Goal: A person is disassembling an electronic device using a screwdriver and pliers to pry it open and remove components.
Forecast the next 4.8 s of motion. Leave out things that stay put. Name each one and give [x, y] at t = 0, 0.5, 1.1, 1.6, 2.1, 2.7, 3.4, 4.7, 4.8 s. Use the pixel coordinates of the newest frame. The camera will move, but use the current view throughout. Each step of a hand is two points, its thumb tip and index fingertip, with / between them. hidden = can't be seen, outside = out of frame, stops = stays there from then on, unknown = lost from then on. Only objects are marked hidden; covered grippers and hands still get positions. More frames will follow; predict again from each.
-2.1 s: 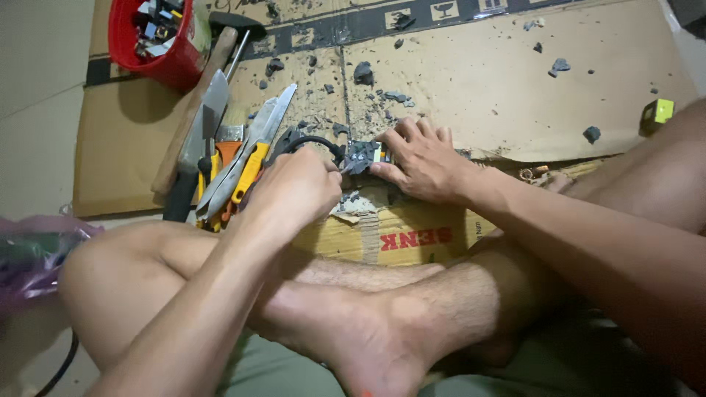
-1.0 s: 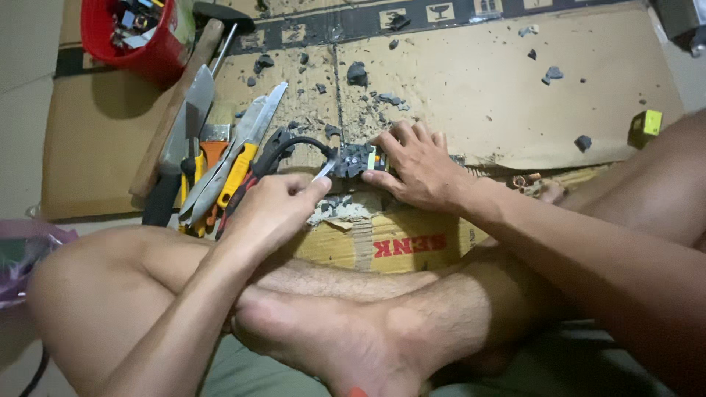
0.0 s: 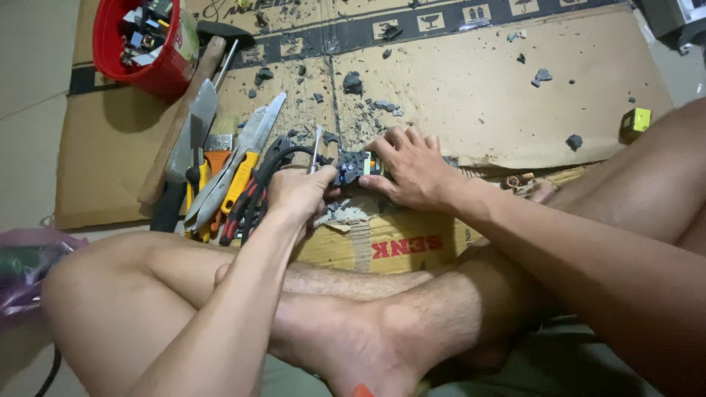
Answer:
flathead screwdriver with orange handle: [314, 159] [305, 162] [315, 160] [301, 167] [306, 163] [304, 170] stops
circuit board with yellow transformer and black cable: [365, 165] [365, 165] [366, 163] [366, 162] [366, 163] [366, 164] [374, 153] [369, 157] [370, 157]
left hand: [333, 173]/[329, 188] [327, 175]/[325, 185] [341, 164]/[338, 177] [330, 173]/[323, 179] [340, 165]/[332, 176] [333, 171]/[340, 183] [345, 165]/[332, 174] [326, 173]/[329, 188] [335, 156]/[337, 176]
right hand: [358, 176]/[370, 152] [357, 175]/[370, 151] [357, 175]/[369, 149] [358, 174]/[369, 149] [357, 175]/[370, 151] [359, 174]/[371, 153] [361, 155]/[373, 146] [359, 164]/[372, 147] [358, 163]/[371, 148]

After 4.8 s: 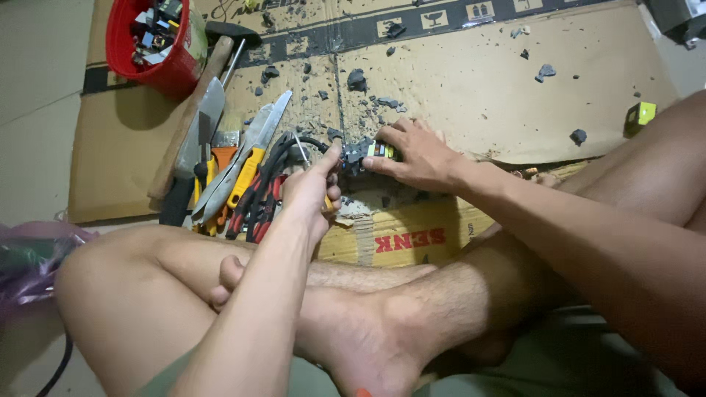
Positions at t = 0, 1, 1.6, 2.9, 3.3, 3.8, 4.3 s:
flathead screwdriver with orange handle: [307, 162] [311, 160] [306, 168] [307, 164] [311, 163] [321, 101] [353, 139]
left hand: [338, 150]/[340, 170] [342, 163]/[341, 178] [337, 171]/[338, 179] [336, 169]/[334, 179] [337, 177]/[340, 184] [333, 129]/[333, 129] [346, 162]/[334, 158]
right hand: [361, 158]/[375, 144] [361, 173]/[373, 146] stops

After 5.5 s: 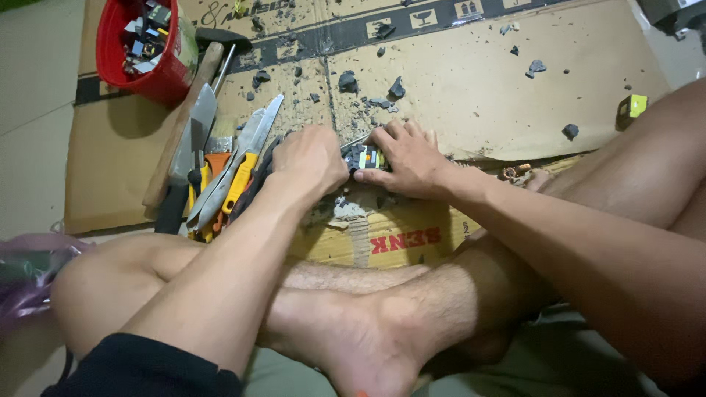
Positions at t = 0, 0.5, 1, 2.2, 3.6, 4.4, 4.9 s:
flathead screwdriver with orange handle: [347, 144] [258, 50] [336, 180] [342, 184] [349, 173] hidden hidden
circuit board with yellow transformer and black cable: [367, 159] [366, 161] [363, 161] [365, 160] [363, 161] [367, 158] [346, 155]
left hand: [336, 166]/[328, 166] [296, 79]/[284, 60] [324, 188]/[338, 192] [348, 197]/[349, 202] [341, 189]/[345, 188] [350, 185]/[351, 191] [425, 142]/[406, 142]
right hand: [351, 174]/[367, 148] [353, 177]/[372, 146] [352, 181]/[367, 147] [355, 185]/[377, 147] [352, 182]/[375, 150] [367, 180]/[379, 153] [372, 165]/[379, 149]

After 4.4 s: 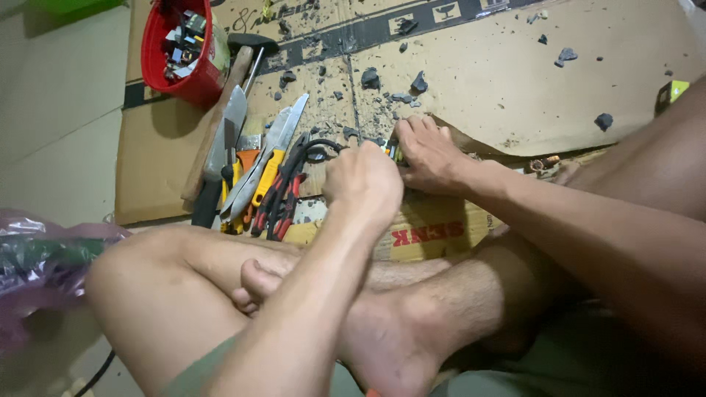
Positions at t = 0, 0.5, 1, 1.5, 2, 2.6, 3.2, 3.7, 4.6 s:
circuit board with yellow transformer and black cable: [392, 151] [371, 149] [387, 149] [389, 150] [390, 150] [391, 150] [394, 159] [390, 164] [373, 161]
left hand: [374, 176]/[375, 183] [450, 134]/[431, 135] [386, 185]/[382, 202] [372, 151]/[369, 172] [345, 162]/[357, 171] [366, 165]/[364, 179] [365, 182]/[370, 183] [354, 187]/[357, 184] [411, 165]/[408, 175]
right hand: [391, 173]/[404, 146] [396, 158]/[404, 143] [387, 172]/[404, 141] [385, 175]/[404, 137] [383, 171]/[403, 138] [384, 169]/[398, 143] [388, 178]/[397, 141] [391, 186]/[400, 150] [397, 173]/[400, 152]

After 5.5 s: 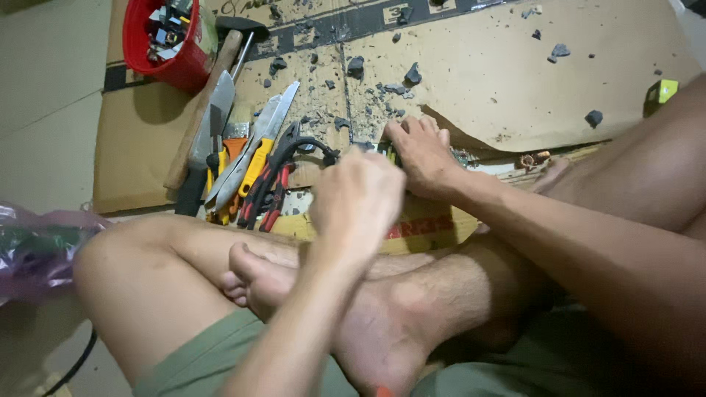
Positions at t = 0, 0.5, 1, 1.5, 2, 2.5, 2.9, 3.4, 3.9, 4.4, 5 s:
flathead screwdriver with orange handle: hidden hidden hidden hidden hidden hidden [324, 167] [332, 175] [332, 175] [338, 174] hidden
circuit board with yellow transformer and black cable: [386, 151] [361, 154] [380, 155] [372, 152] [365, 149] [376, 148] [360, 145] [356, 143] [386, 161] [377, 156] [378, 152]
left hand: [373, 163]/[366, 172] [413, 186]/[423, 120] [359, 160]/[353, 174] [382, 143]/[371, 172] [446, 129]/[425, 132] [364, 184]/[354, 173] [325, 175]/[327, 173] [333, 194]/[336, 204] [331, 186]/[337, 193] [328, 185]/[338, 183] [343, 181]/[348, 190]
right hand: [387, 174]/[389, 144] [392, 159]/[396, 140] [378, 178]/[390, 142] [388, 167]/[392, 139] [397, 154]/[398, 137] [373, 169]/[387, 136] [354, 165]/[373, 132] [357, 154]/[370, 137] [390, 122]/[398, 142] [378, 180]/[397, 141] [388, 181]/[396, 142]

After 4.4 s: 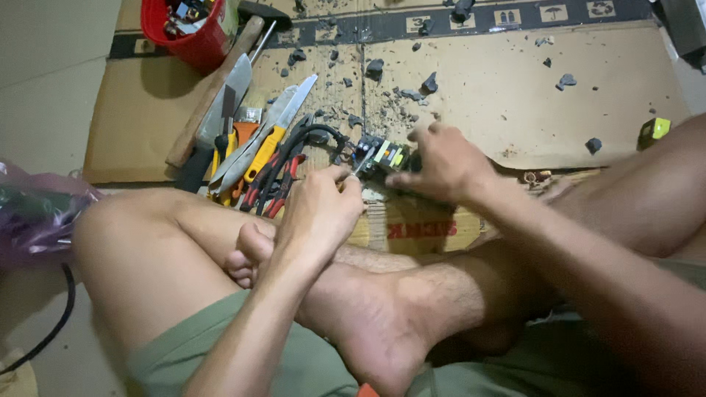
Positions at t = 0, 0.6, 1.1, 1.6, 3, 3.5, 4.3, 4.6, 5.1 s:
flathead screwdriver with orange handle: [357, 169] hidden hidden [375, 169] [369, 172] [375, 165] [380, 149] [374, 171] [361, 179]
circuit board with yellow transformer and black cable: [390, 158] [389, 155] [388, 155] [390, 155] [390, 139] [391, 142] [390, 137] [387, 144] [392, 136]
left hand: [349, 178]/[353, 179] [362, 176]/[363, 186] [361, 153]/[350, 160] [365, 174]/[372, 168] [358, 180]/[365, 182] [363, 172]/[373, 166] [367, 163]/[374, 169] [372, 186]/[375, 181] [362, 196]/[348, 202]
right hand: [390, 181]/[411, 146] [396, 184]/[408, 147] [395, 183]/[408, 149] [393, 182]/[410, 146] [401, 135]/[409, 131] [404, 138]/[406, 133] [403, 133]/[402, 131] [398, 148]/[403, 138] [402, 140]/[414, 135]

